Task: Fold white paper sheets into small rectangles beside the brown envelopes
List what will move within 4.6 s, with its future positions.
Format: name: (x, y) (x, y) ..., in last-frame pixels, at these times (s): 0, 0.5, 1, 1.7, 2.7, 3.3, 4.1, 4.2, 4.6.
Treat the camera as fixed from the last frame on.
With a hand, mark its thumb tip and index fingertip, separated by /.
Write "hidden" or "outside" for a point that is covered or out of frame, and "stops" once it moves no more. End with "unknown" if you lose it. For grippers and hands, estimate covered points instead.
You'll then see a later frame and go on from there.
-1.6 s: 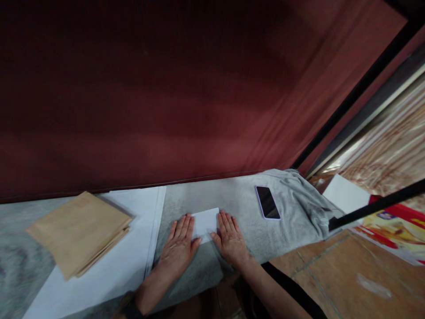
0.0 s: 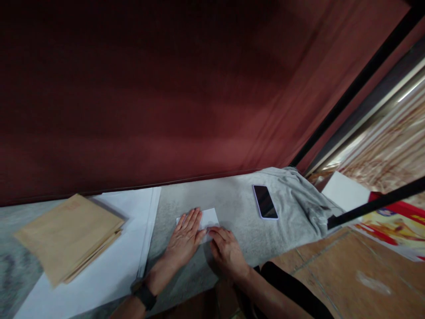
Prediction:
left hand: (202, 232)/(202, 215) (188, 222)/(190, 215) (189, 218)/(187, 223) (193, 223)/(193, 213) (200, 231)/(202, 220) (202, 242)/(206, 224) (195, 243)/(188, 223) (194, 247)/(190, 227) (183, 247)/(188, 233)
right hand: (214, 244)/(206, 236) (211, 238)/(205, 228) (198, 257)/(197, 230) (215, 219)/(215, 220) (218, 226)/(217, 216) (200, 234)/(198, 219) (205, 228)/(210, 211) (205, 228)/(210, 211) (208, 227)/(215, 211)

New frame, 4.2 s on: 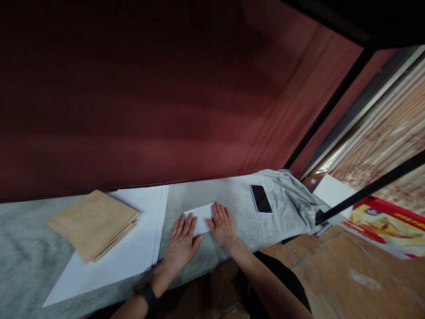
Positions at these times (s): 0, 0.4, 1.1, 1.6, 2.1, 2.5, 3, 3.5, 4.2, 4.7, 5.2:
folded white paper: (201, 220) (200, 219) (201, 219) (201, 218) (202, 219) (202, 218) (202, 219) (201, 219) (201, 219) (202, 222) (202, 211)
left hand: (199, 236)/(195, 220) (189, 237)/(193, 225) (194, 237)/(197, 222) (196, 231)/(193, 214) (191, 230)/(186, 214) (195, 234)/(198, 216) (190, 234)/(189, 216) (190, 231)/(186, 217) (188, 217)/(189, 208) (191, 214)/(188, 219) (185, 206)/(191, 207)
right hand: (209, 220)/(213, 206) (211, 220)/(217, 207) (205, 223)/(207, 210) (205, 226)/(210, 210) (210, 224)/(217, 209) (204, 228)/(207, 212) (202, 231)/(208, 213) (204, 230)/(212, 212) unknown

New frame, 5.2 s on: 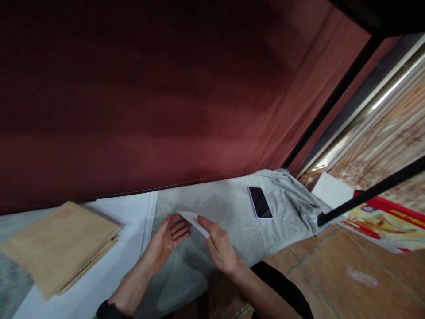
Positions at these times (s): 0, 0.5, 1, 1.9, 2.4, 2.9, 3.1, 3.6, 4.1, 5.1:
folded white paper: (195, 223) (197, 222) (197, 227) (201, 231) (201, 232) (201, 234) (201, 234) (200, 234) stops
left hand: (176, 217)/(183, 217) (186, 228)/(174, 212) (184, 229)/(181, 226) (185, 244)/(194, 235) (210, 266)/(212, 247) (212, 274)/(211, 248) (213, 274)/(212, 247) (209, 272)/(207, 241) (193, 244)/(187, 225) (215, 237)/(222, 226)
right hand: (204, 236)/(196, 221) (212, 223)/(210, 224) unknown

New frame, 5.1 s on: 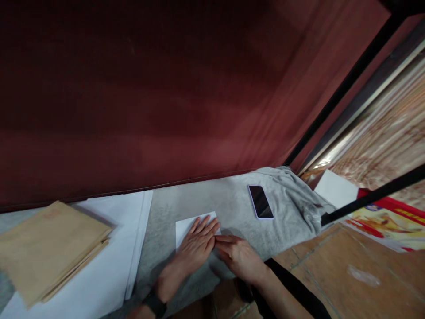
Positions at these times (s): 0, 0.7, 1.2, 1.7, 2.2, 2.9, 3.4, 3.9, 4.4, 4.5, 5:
folded white paper: (197, 232) (197, 231) (198, 231) (196, 222) (197, 227) (195, 229) stops
left hand: (213, 239)/(221, 226) (211, 240)/(212, 221) (193, 251)/(202, 237) (187, 221)/(184, 216) (181, 229)/(176, 211) (195, 240)/(197, 220) (194, 241)/(187, 222) (189, 246)/(190, 227) (214, 230)/(217, 216) (214, 229)/(216, 215) (209, 235)/(215, 220)
right hand: (220, 251)/(213, 253) (224, 237)/(213, 232) (224, 232)/(211, 224) (215, 221)/(214, 230) (214, 218)/(213, 217) (198, 238)/(199, 221) (205, 241)/(208, 220) (200, 267)/(199, 242) (200, 283)/(195, 249) (203, 281)/(195, 250) (222, 240)/(211, 245)

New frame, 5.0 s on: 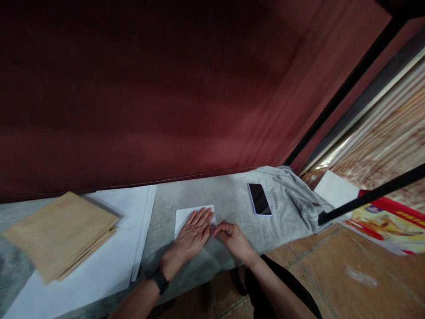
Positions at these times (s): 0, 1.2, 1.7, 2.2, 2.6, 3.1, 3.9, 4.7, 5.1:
left hand: (208, 228)/(214, 215) (196, 239)/(192, 219) (193, 232)/(193, 213) (193, 232)/(184, 214) (203, 233)/(208, 218) (206, 222)/(209, 209) (188, 214)/(188, 214) (185, 216)/(182, 198) (180, 219)/(186, 208)
right hand: (221, 233)/(210, 237) (207, 231)/(212, 212) (199, 233)/(201, 215) (209, 232)/(212, 214) (214, 239)/(205, 227) (216, 245)/(204, 240) (192, 258)/(190, 227) (216, 218)/(217, 209) (215, 225)/(213, 214)

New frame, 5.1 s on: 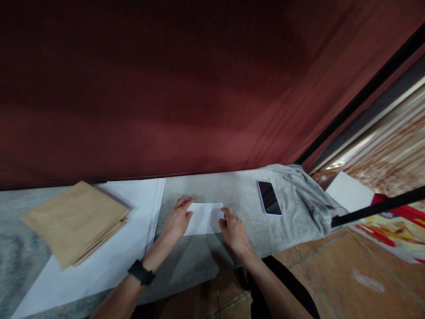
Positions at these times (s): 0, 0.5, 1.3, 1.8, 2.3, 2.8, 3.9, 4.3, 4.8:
left hand: (188, 213)/(194, 203) (187, 215)/(193, 206) (202, 230)/(207, 212) (198, 227)/(192, 210) (197, 228)/(186, 210) (206, 240)/(203, 218) (197, 240)/(191, 219) (200, 246)/(203, 227) (194, 239)/(191, 222)
right hand: (224, 221)/(221, 211) (224, 220)/(220, 211) (202, 226)/(203, 211) (208, 224)/(214, 207) (214, 223)/(221, 206) (207, 227)/(209, 209) (214, 228)/(220, 210) (207, 231)/(212, 214) (212, 234)/(217, 216)

